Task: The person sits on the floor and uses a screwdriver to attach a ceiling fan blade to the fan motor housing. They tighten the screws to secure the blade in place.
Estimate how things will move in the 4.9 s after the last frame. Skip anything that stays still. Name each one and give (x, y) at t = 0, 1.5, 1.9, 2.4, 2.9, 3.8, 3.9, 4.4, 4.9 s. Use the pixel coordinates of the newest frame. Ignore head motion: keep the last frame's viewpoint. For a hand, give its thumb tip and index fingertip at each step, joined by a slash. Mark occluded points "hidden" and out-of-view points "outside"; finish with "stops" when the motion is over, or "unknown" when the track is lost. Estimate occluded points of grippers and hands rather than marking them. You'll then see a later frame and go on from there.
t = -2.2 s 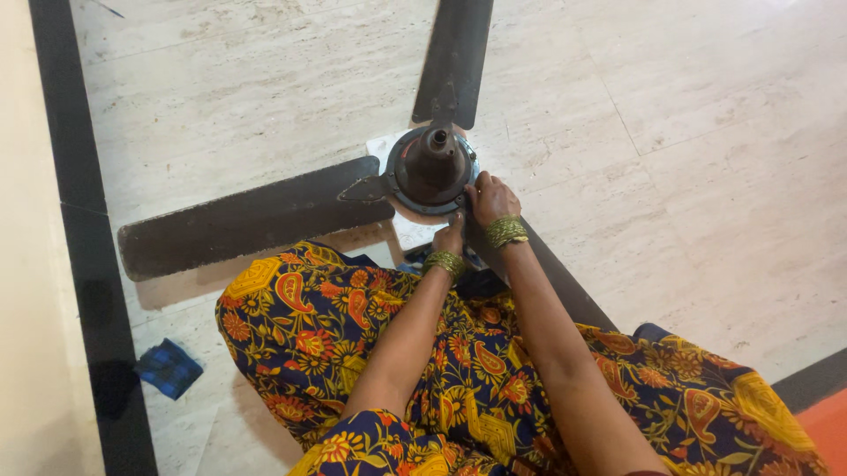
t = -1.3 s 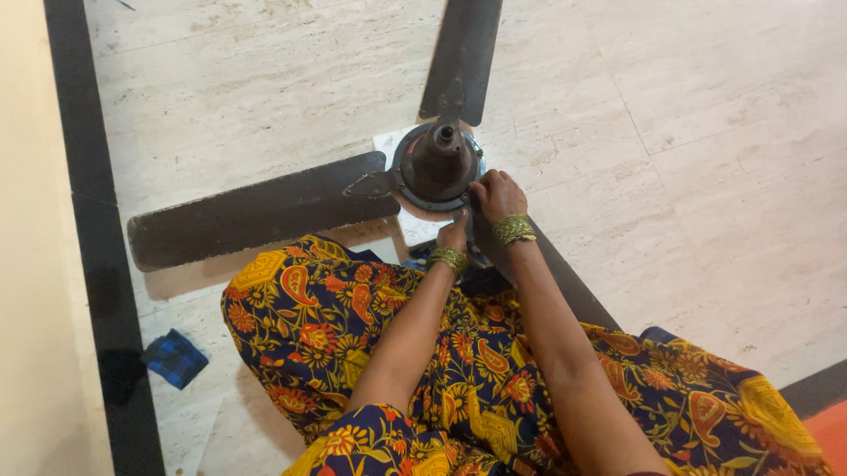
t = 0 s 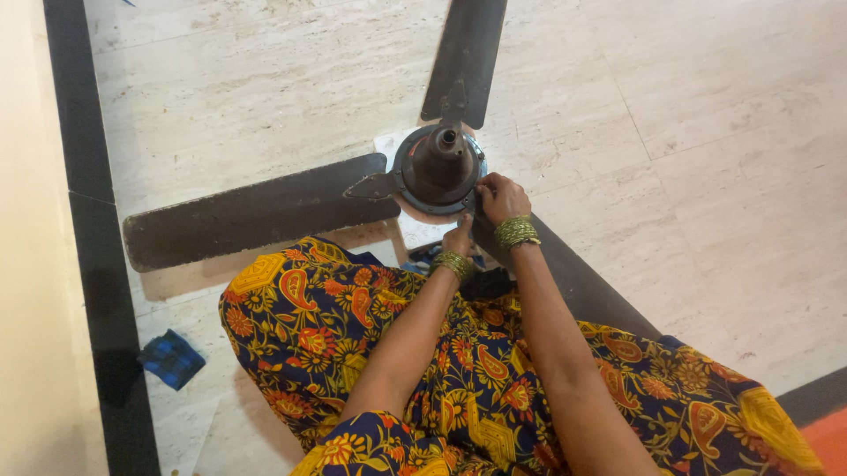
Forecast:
dark brown fan blade: (570, 275) (569, 277) (568, 275) (572, 279) (571, 284) (569, 276) (569, 276) (571, 280) (519, 262)

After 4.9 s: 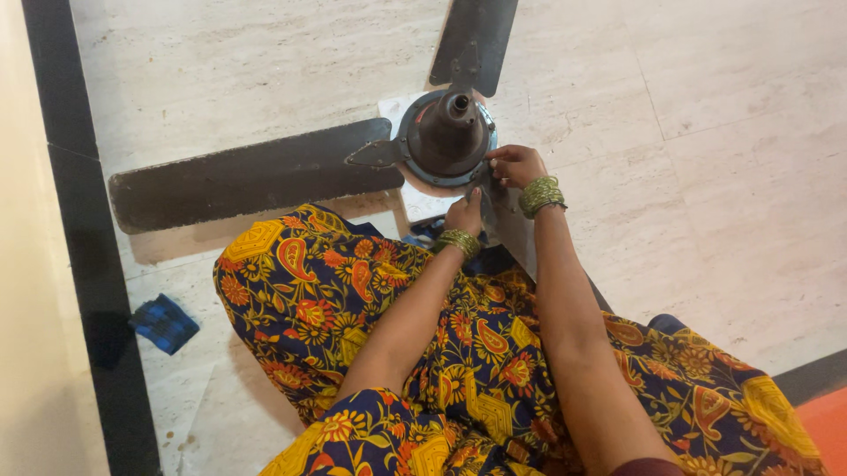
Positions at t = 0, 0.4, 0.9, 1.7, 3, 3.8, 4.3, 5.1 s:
dark brown fan blade: (521, 241) (525, 237) (528, 235) (528, 235) (565, 253) (570, 254) stops

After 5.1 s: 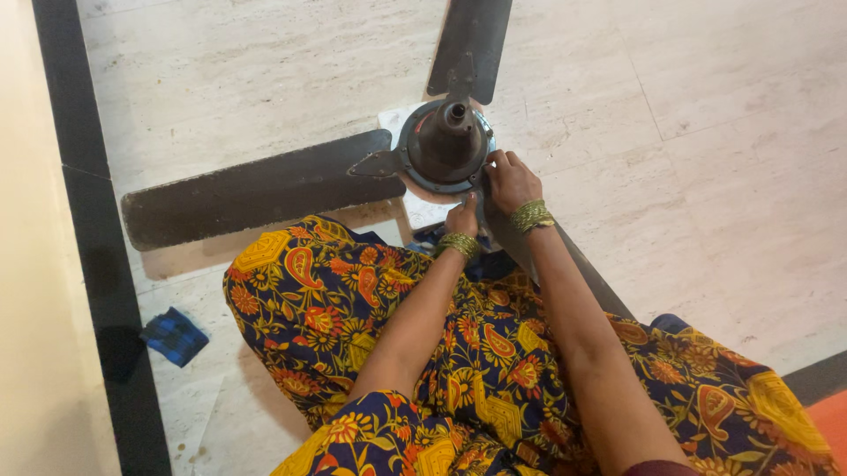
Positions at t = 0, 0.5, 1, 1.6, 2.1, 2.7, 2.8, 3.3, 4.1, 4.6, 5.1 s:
dark brown fan blade: (572, 258) (567, 259) (569, 258) (569, 257) (569, 257) (572, 259) (573, 258) (573, 261) (524, 251) (531, 250) (535, 251)
left hand: (474, 193)/(471, 214) (472, 192)/(470, 211) (470, 194)/(471, 213) (470, 193)/(471, 210) (472, 193)/(470, 210) (471, 193)/(470, 211) (471, 193)/(471, 210) (472, 192)/(470, 211) (475, 192)/(472, 208) (487, 198)/(483, 212) (489, 199)/(487, 209)

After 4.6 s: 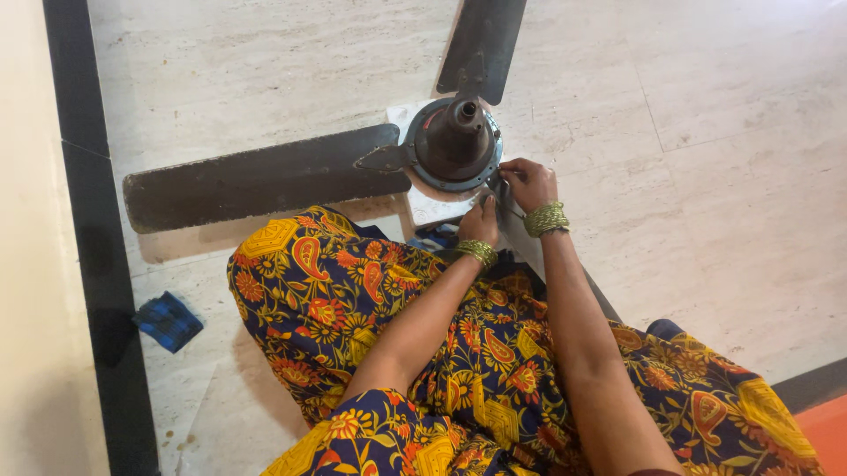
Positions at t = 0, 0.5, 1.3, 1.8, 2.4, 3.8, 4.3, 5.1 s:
dark brown fan blade: (532, 251) (536, 252) (531, 249) (531, 249) (534, 252) (532, 249) (545, 249) (585, 254)

